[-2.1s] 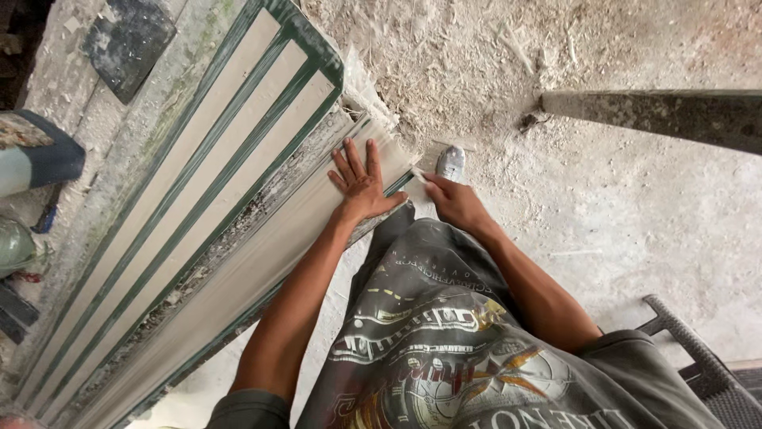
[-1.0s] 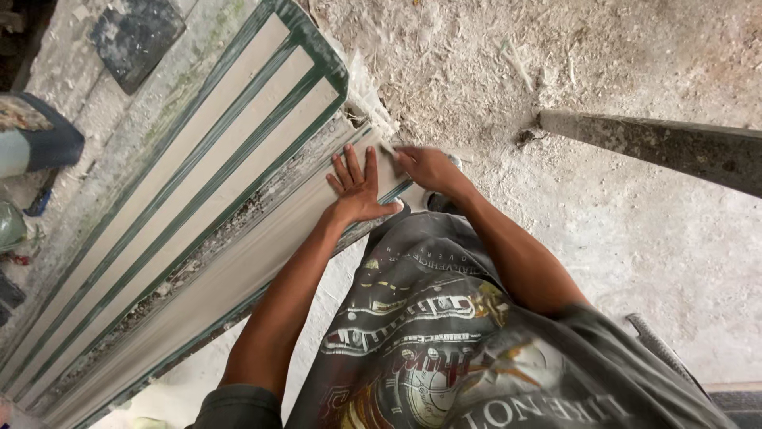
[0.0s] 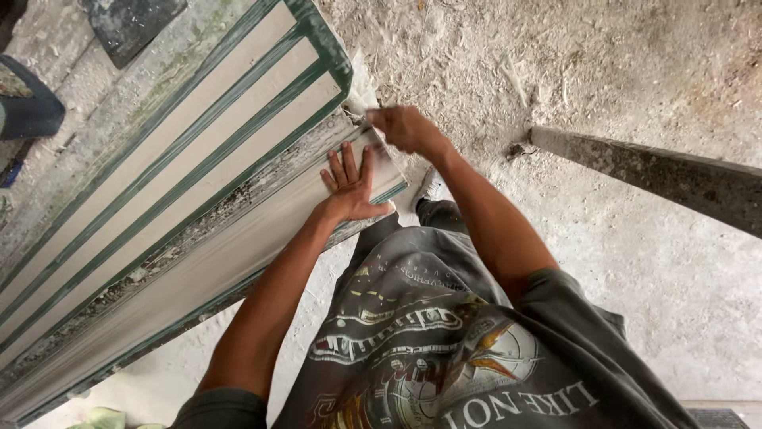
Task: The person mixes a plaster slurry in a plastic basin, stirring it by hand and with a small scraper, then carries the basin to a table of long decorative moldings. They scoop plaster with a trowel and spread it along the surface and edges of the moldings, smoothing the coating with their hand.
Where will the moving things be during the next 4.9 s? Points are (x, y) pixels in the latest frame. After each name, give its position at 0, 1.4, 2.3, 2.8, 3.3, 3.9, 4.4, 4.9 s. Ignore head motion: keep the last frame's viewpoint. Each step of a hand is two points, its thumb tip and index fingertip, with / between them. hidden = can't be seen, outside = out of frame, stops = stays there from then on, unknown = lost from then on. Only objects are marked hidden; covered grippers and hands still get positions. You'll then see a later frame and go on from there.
small metal scraper: (364, 118) (514, 68) (448, 87) (351, 126) (295, 172) (359, 126) (343, 133) (357, 113)
left hand: (390, 211)/(363, 149) (374, 206)/(336, 166) (360, 211)/(322, 171) (370, 193)/(343, 154) (284, 192)/(289, 173) (323, 152)/(337, 138) (318, 158)/(326, 143) (336, 128)/(336, 128)
right hand: (376, 118)/(375, 114) (484, 73)/(489, 55) (473, 96)/(483, 92) (360, 145)/(364, 147) (428, 170)/(423, 180) (425, 182)/(420, 194) stops

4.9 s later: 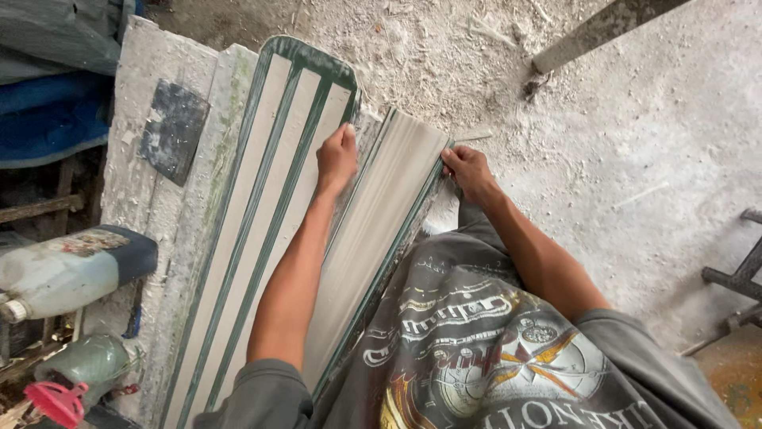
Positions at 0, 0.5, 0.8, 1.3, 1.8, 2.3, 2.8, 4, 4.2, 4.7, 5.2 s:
small metal scraper: (355, 122) (330, 178) (337, 170) (354, 131) (362, 128) (373, 132) (378, 118) (361, 191) (361, 206) (346, 138) (332, 148)
left hand: (344, 142)/(345, 145) (330, 201)/(326, 189) (329, 195)/(329, 177) (344, 166)/(342, 156) (347, 159)/(349, 145) (362, 152)/(366, 144) (364, 139)/(367, 138) (372, 218)/(363, 207) (376, 231)/(363, 221) (397, 184)/(369, 178) (336, 223)/(312, 258)
right hand: (443, 152)/(441, 162) (442, 149)/(441, 158) (438, 149)/(438, 158) (439, 154)/(438, 164) (438, 153)/(439, 162) (441, 147)/(443, 158) (445, 143)/(449, 152) (438, 131)/(444, 141) (436, 135)/(441, 144) (351, 154)/(353, 151) (349, 136)/(338, 134)

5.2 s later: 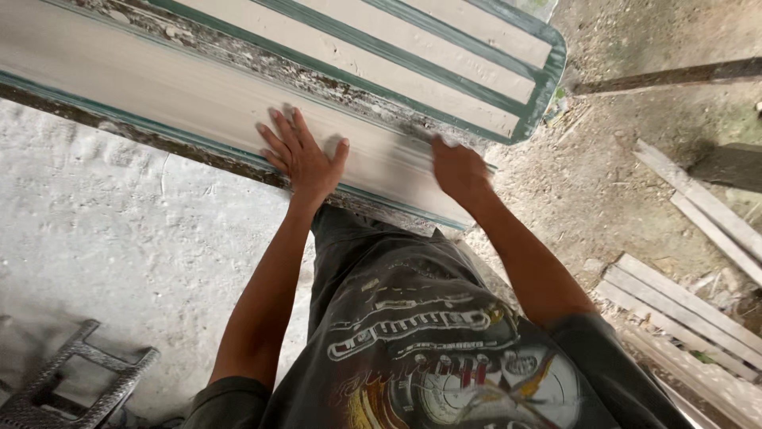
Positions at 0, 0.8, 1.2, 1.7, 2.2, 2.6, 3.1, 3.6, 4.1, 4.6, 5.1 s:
small metal scraper: (431, 138) (450, 133) (332, 79) (453, 125) (242, 35) (337, 74) outside (209, 18) outside outside outside
left hand: (345, 143)/(292, 112) (299, 118)/(218, 96) (306, 116)/(228, 92) (309, 118)/(229, 92) (310, 110)/(233, 87) (220, 68)/(122, 68) (226, 84)/(141, 74) (244, 85)/(154, 71) (219, 87)/(161, 71) outside outside
right hand: (448, 160)/(444, 143) (480, 144)/(457, 133) (363, 87)/(327, 78) (463, 129)/(437, 118) (279, 42)/(254, 38) (359, 77)/(336, 70) outside (230, 28)/(211, 21) outside outside outside

